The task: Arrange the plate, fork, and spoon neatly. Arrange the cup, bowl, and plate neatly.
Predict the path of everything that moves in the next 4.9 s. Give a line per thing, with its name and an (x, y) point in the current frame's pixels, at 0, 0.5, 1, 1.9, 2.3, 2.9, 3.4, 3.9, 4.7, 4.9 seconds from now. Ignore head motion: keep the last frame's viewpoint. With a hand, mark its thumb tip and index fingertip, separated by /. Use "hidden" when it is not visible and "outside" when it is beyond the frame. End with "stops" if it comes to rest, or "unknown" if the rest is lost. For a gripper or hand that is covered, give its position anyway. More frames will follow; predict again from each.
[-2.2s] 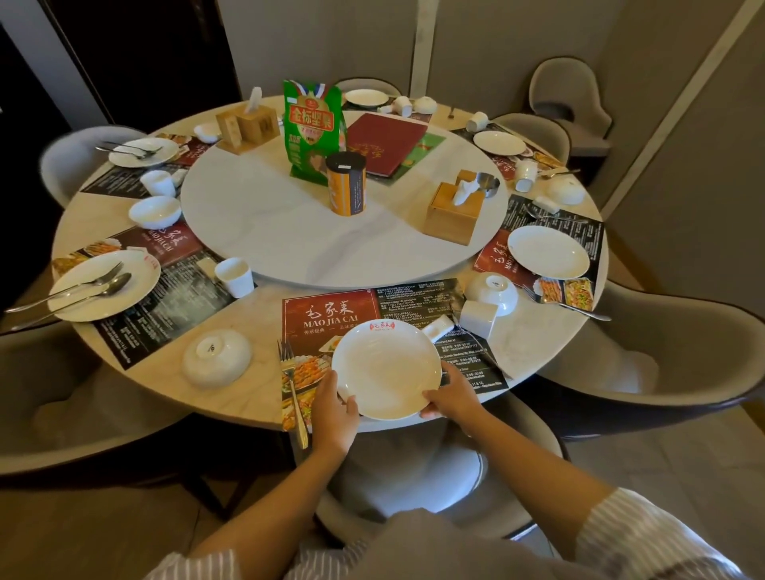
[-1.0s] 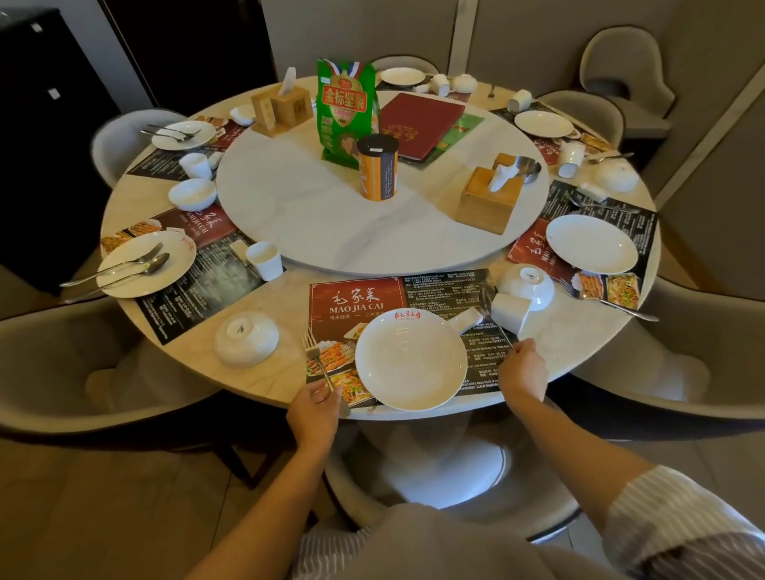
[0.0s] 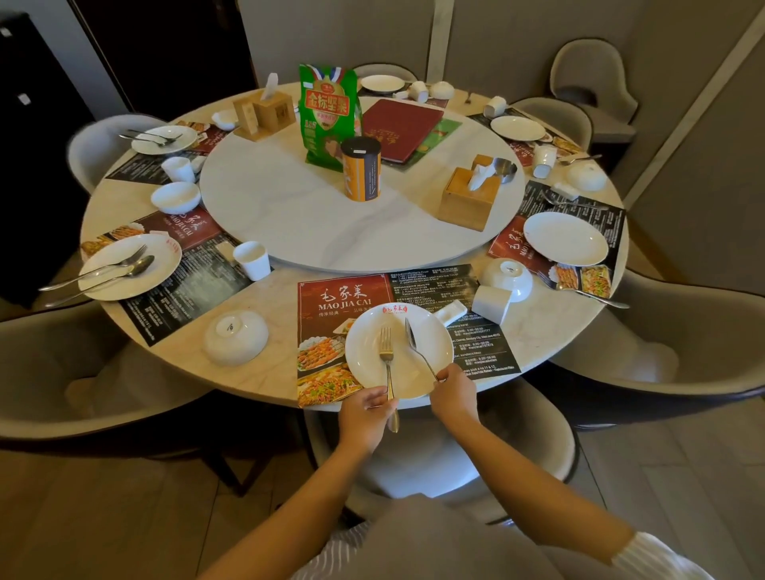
metal spoon: (422, 356) (419, 364) (419, 370) stops
small white cup: (490, 304) (490, 304) (490, 304) (490, 304) (487, 293) (470, 263) stops
white ceramic chopstick rest: (451, 313) (451, 313) (451, 313) (451, 313) (451, 313) (451, 313) (447, 315) (431, 298) (421, 282) (428, 282)
left hand: (396, 401)/(388, 390) (399, 407)/(388, 410) (396, 404)/(399, 408) (338, 347)/(329, 336) (337, 354)/(324, 334) (339, 348)/(324, 334) stops
right hand: (436, 383)/(440, 376) (431, 392)/(434, 384) (423, 394)/(435, 393) (494, 308)/(496, 319) (491, 288)/(495, 296) (465, 271)/(470, 267) (459, 313)/(443, 294) (448, 304)/(431, 293) (438, 289)/(421, 275) (402, 286)/(387, 279)

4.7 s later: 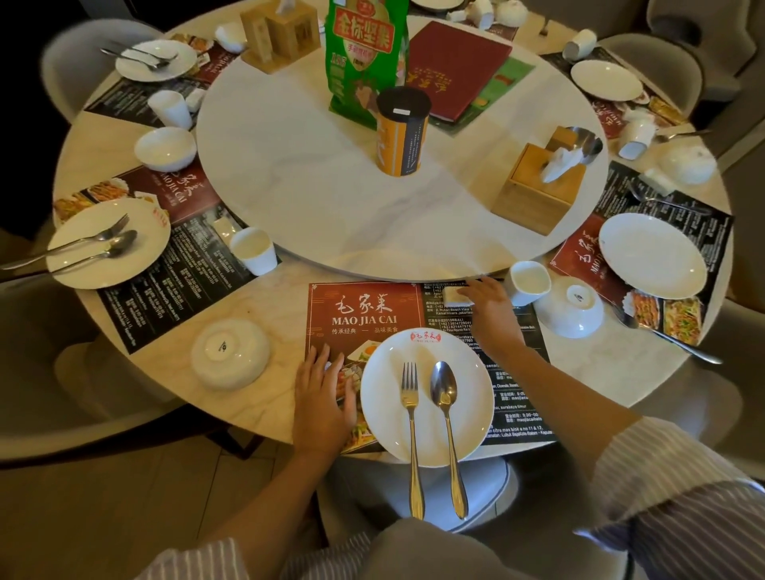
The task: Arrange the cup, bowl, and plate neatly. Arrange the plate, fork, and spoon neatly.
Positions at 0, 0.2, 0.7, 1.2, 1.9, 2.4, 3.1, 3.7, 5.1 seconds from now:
small white bowl: (229, 353) (229, 353) (220, 349) (204, 348) (237, 317) (302, 308) (323, 294) (324, 298) hidden
left hand: (352, 381)/(340, 356) (350, 383)/(341, 359) (220, 343)/(212, 328) (177, 327)/(167, 330) (194, 284)/(219, 314) (261, 298)/(273, 303) (290, 295)/(291, 286) (322, 306)/(314, 275) outside
right hand: (482, 314)/(463, 292) (439, 311)/(421, 299) (288, 338)/(284, 342) (233, 352)/(230, 353) (234, 316)/(237, 322) (302, 337)/(311, 320) (332, 318)/(347, 297) (371, 324)/(393, 298) outside

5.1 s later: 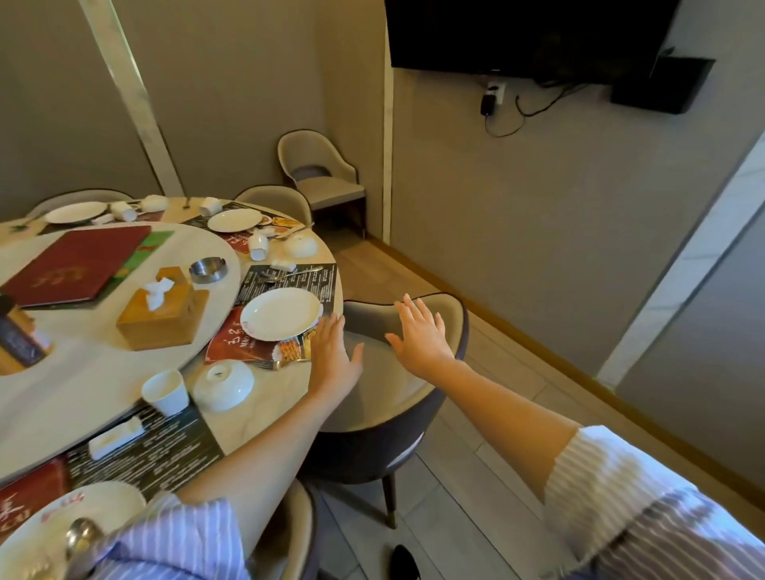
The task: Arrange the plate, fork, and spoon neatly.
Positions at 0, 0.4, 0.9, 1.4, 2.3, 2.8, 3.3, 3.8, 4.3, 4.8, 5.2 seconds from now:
white plate with red logo: (281, 313) (281, 313) (283, 312) (283, 314) (295, 311) (304, 303) stops
metal fork: (281, 364) (281, 364) (281, 364) (281, 364) (281, 364) (281, 364) (288, 361) (301, 360) (309, 314) (323, 308) (326, 307)
left hand: (361, 341)/(340, 314) (349, 305)/(329, 290) (320, 310)/(298, 312) (321, 314)/(306, 321) (312, 309)/(301, 312) (313, 308)/(298, 315) (323, 343)/(309, 350) (338, 349)/(325, 363) (337, 311)/(327, 317) (350, 306)/(341, 312) (354, 305)/(346, 310)
right hand: (388, 331)/(396, 299) (367, 291)/(368, 269) (341, 290)/(337, 278) (336, 281)/(338, 285) (324, 292)/(317, 288) (335, 292)/(328, 289) (341, 283)/(338, 278) (353, 301)/(351, 297) (353, 287)/(356, 290) (328, 259)/(325, 263) (320, 267)/(314, 267)

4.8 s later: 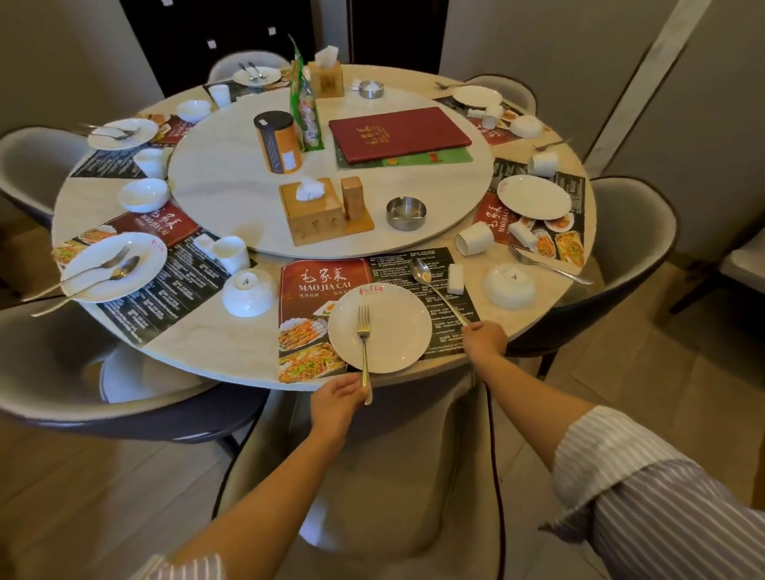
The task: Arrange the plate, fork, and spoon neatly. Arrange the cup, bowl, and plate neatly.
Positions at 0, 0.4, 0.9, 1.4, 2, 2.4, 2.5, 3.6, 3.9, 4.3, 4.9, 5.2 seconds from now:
metal spoon: (441, 294) (437, 292) (438, 296) (398, 330) (397, 343) (397, 342) (397, 344) (391, 330) stops
white ceramic chopstick rest: (455, 279) (455, 279) (455, 279) (455, 279) (455, 279) (455, 279) (455, 279) (439, 265) (415, 271) (397, 260) stops
left hand: (366, 389)/(359, 378) (369, 395)/(361, 385) (370, 391)/(364, 381) (371, 389)/(366, 377) (370, 390)/(364, 377) (367, 385)/(362, 377) (354, 377)/(350, 373) (313, 334)/(304, 321) stops
right hand: (468, 328)/(467, 328) (461, 325)/(464, 317) (455, 333)/(463, 330) (406, 382)/(404, 382) (401, 390)/(396, 393) (400, 387)/(398, 392) (405, 378)/(408, 386) (439, 276)/(430, 263) (426, 276)/(412, 262) (408, 266)/(393, 253) (448, 230)/(459, 220) (483, 237)/(494, 235)

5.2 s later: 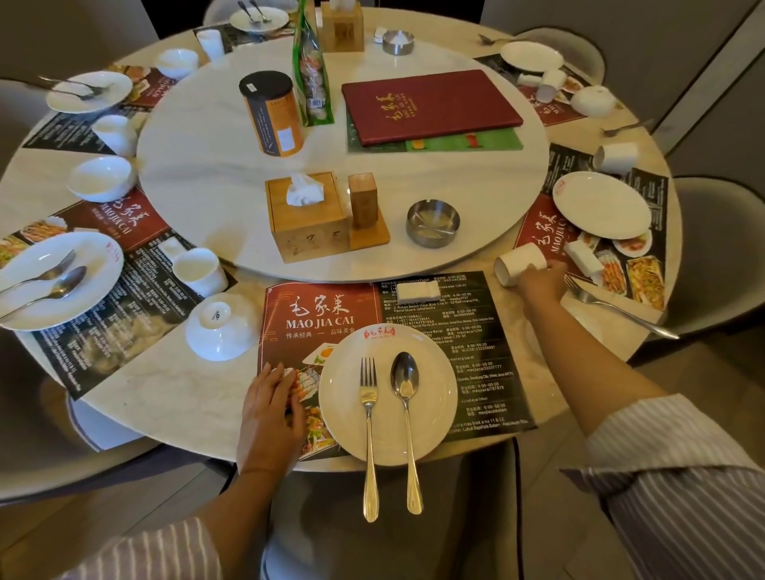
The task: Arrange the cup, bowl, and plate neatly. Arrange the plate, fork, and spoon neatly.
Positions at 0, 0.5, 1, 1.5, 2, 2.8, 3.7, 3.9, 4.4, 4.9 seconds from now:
small white cup: (520, 264) (487, 269) (475, 272) stops
small white bowl: (221, 326) (221, 326) (221, 326) (221, 326) (223, 325) (224, 324) (274, 306) stops
left hand: (299, 400)/(288, 375) (298, 399)/(289, 374) (300, 398)/(289, 373) (294, 400)/(282, 372) (194, 326)/(173, 335) (182, 304)/(194, 325) (229, 313)/(235, 309) (237, 315)/(238, 307) (240, 318)/(230, 296) (448, 371)/(419, 294)
right hand: (532, 268)/(546, 264) (488, 277)/(492, 271) (469, 285)/(470, 276) (397, 292)/(412, 276) (259, 327)/(259, 328) (243, 309)/(240, 313) (280, 329)/(283, 323) (292, 327)/(293, 318) (316, 334)/(329, 302) (526, 386)/(581, 327)

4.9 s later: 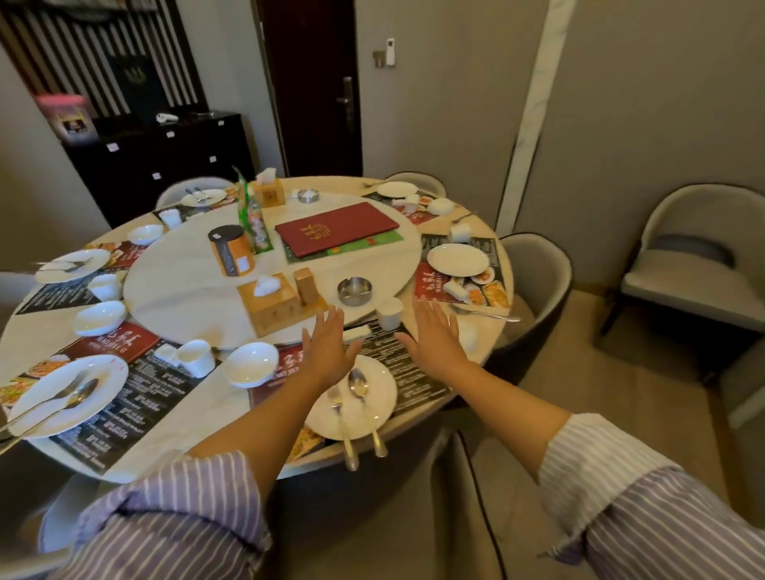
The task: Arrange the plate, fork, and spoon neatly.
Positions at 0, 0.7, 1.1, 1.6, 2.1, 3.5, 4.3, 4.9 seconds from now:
white plate with red logo: (458, 259) (458, 259) (458, 259) (458, 259) (456, 258) (470, 261) (480, 262) (483, 258)
left hand: (361, 336)/(338, 305) (589, 286)/(561, 247) (568, 270)/(543, 246) (499, 248)/(476, 235) (466, 268)/(445, 267) (486, 272)/(467, 277) (480, 280)/(463, 281) (468, 285)/(457, 284)
right hand: (399, 329)/(417, 298) (627, 272)/(645, 232) (602, 258)/(609, 229) (534, 233)/(530, 223) (496, 248)/(492, 244) (490, 248)/(478, 246) (502, 256)/(482, 246) (485, 246)/(478, 246)

